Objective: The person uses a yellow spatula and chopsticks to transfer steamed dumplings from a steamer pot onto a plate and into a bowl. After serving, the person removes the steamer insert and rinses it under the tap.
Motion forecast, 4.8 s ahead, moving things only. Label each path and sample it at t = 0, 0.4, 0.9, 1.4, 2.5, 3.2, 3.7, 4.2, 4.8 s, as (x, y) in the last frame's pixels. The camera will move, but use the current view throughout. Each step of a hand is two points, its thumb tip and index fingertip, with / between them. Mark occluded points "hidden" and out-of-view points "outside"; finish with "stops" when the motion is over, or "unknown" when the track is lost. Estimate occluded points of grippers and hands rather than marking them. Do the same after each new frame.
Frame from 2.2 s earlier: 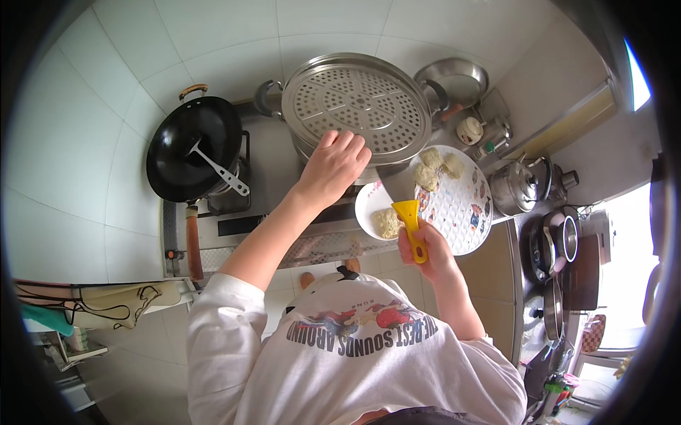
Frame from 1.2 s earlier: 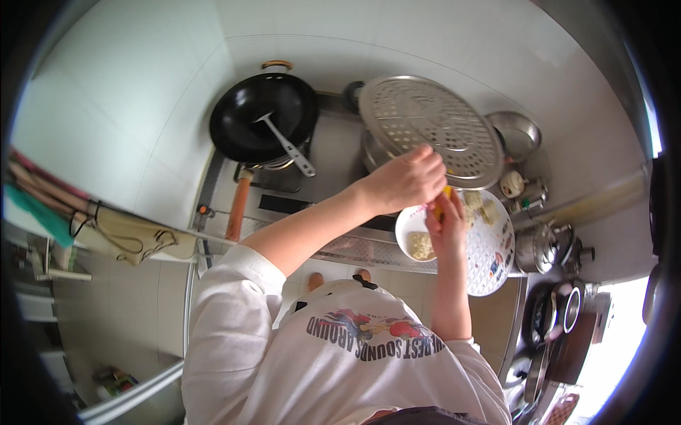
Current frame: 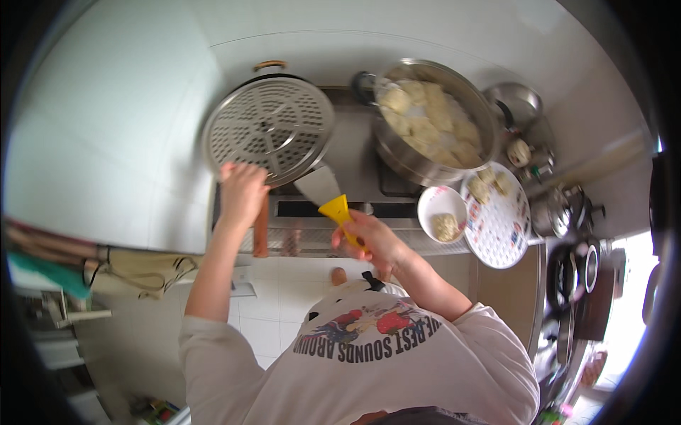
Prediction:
yellow-handled metal spatula: (335, 208) (399, 249) (429, 226) (483, 321) outside outside outside outside outside
left hand: (265, 186)/(262, 180) (319, 257)/(306, 229) (429, 262)/(423, 241) (450, 333)/(461, 324) outside outside outside outside outside
right hand: (348, 224)/(339, 224) (401, 273)/(397, 256) (423, 258)/(431, 227) (480, 328)/(484, 324) outside unknown

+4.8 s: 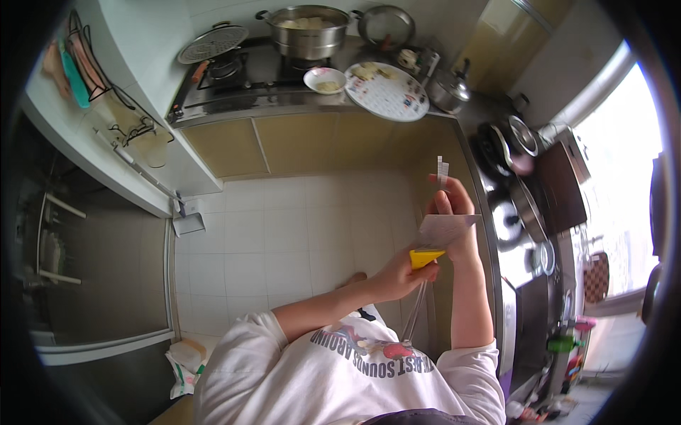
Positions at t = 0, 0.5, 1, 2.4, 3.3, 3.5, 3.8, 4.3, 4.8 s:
yellow-handled metal spatula: (426, 257) (322, 99) (298, 47) (290, 21) (314, 26) stops
long metal chopsticks: (430, 258) (380, 65) (345, 24) outside outside outside stops
left hand: (436, 267)/(438, 260) (341, 97)/(342, 97) (312, 49)/(310, 45) (284, 20)/(286, 21) (310, 27)/(313, 27) stops
right hand: (441, 193)/(439, 179) (397, 122)/(379, 118) (390, 36)/(371, 49) (355, 2)/(357, 8) outside/(352, 1) outside outside outside outside

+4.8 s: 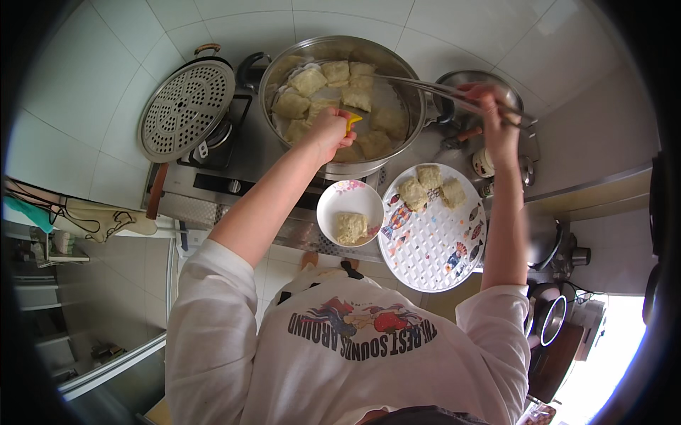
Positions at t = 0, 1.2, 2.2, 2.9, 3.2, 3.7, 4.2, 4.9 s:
yellow-handled metal spatula: (352, 117) (426, 100) (422, 223) (399, 220) (260, 86) (305, 91) (315, 99) (333, 94)
long metal chopsticks: (447, 93) (521, 174) (455, 256) (527, 229) (488, 147) (455, 132) (404, 118) (405, 113)
pale square steamed dumpling: (356, 98) (449, 74) (443, 217) (431, 219) stops
left hand: (345, 126)/(348, 115) (410, 111)/(414, 111) (415, 226)/(418, 222) (371, 231)/(375, 229) (243, 110)/(249, 103) (290, 91)/(294, 85) (303, 98)/(306, 92) (320, 92)/(324, 87)
right hand: (476, 93)/(466, 98) (517, 191)/(520, 185) (448, 264)/(451, 263) (546, 290)/(534, 277) (533, 182)/(511, 169) (474, 136)/(466, 138) (412, 120)/(412, 119) (410, 117)/(413, 115)

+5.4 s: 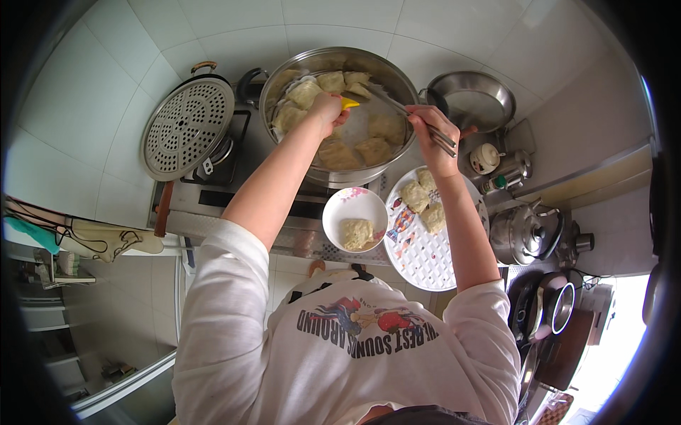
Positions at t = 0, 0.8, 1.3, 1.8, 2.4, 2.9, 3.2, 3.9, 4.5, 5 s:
yellow-handled metal spatula: (349, 102) (351, 81) (352, 92) (352, 93) (355, 93) (354, 65) (389, 59) (472, 218) (455, 234) (398, 204)
long metal chopsticks: (410, 115) (417, 95) (416, 88) (449, 88) (393, 108) (417, 103) (479, 137) (488, 259) (480, 256) (526, 199)
pale square steamed dumpling: (358, 81) (362, 71) (358, 76) (353, 82) (357, 80) (355, 54) (397, 39) (487, 210) (469, 214) (469, 214)
left hand: (339, 103)/(341, 97) (339, 84)/(343, 77) (341, 97)/(344, 90) (343, 94)/(343, 89) (346, 93)/(346, 89) (345, 66)/(343, 58) (377, 64)/(378, 60) (463, 220)/(463, 218) (453, 232)/(454, 228) (372, 219)/(376, 211)
right hand: (411, 116)/(414, 115) (441, 83)/(433, 89) (429, 77)/(423, 82) (445, 67)/(440, 75) (390, 112)/(389, 106) (407, 101)/(409, 94) (476, 148)/(478, 138) (473, 274)/(479, 272) (475, 265)/(477, 262) (560, 250)/(547, 237)

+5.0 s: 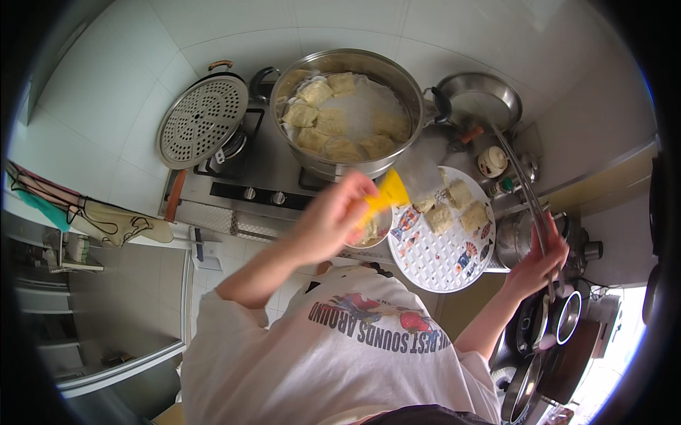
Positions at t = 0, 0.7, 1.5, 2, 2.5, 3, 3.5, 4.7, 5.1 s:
yellow-handled metal spatula: (393, 189) (290, 77) (325, 81) (330, 86) (325, 82) (333, 67) (467, 140) (439, 218) (323, 123)
long metal chopsticks: (527, 193) (354, 93) (356, 88) (365, 88) (361, 102) (380, 103) (516, 240) (500, 296) (502, 170)
pale square steamed dumpling: (342, 83) (342, 83) (345, 83) (347, 85) (344, 83) (356, 64) (499, 131) (454, 235) (454, 235)
left hand: (367, 203)/(372, 196) (279, 78)/(281, 71) (313, 79)/(311, 74) (318, 81)/(319, 76) (315, 78)/(317, 75) (319, 66)/(320, 62) (450, 148)/(450, 139) (421, 233)/(428, 222) (302, 148)/(302, 130)
right hand: (562, 245)/(548, 232) (359, 89)/(360, 90) (358, 85)/(362, 88) (368, 82)/(371, 86) (356, 102)/(359, 100) (377, 102)/(379, 96) (500, 260)/(511, 257) (505, 296)/(502, 290) (546, 204)/(530, 182)

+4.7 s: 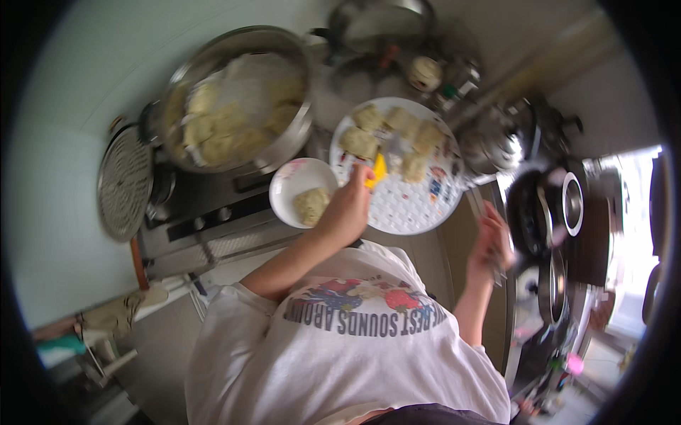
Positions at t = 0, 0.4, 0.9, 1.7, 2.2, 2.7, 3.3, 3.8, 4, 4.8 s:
yellow-handled metal spatula: (380, 166) (190, 145) (159, 127) (195, 107) (195, 111) (189, 105) (197, 64) (386, 110) (391, 150) (363, 166)
long metal chopsticks: (484, 225) (418, 90) (210, 104) (222, 76) (228, 74) (210, 100) (286, 38) (489, 193) (452, 206) (408, 200)
pale square steamed dumpling: (202, 98) (202, 98) (202, 98) (206, 88) (213, 87) (198, 86) (221, 27) (417, 75) (419, 123) (385, 136)
left hand: (366, 190)/(368, 175) (185, 181)/(176, 164) (156, 135)/(147, 129) (188, 111)/(182, 107) (184, 117)/(181, 111) (180, 113)/(176, 106) (180, 78)/(178, 72) (362, 126)/(359, 117) (373, 162)/(369, 156) (349, 179)/(346, 172)
right hand: (489, 224)/(484, 218) (497, 115)/(465, 90) (211, 95)/(214, 93) (217, 68)/(223, 65) (222, 73)/(223, 69) (206, 106)/(204, 98) (269, 35)/(265, 22) (471, 199)/(483, 192) (435, 225)/(449, 220) (400, 226)/(408, 222)

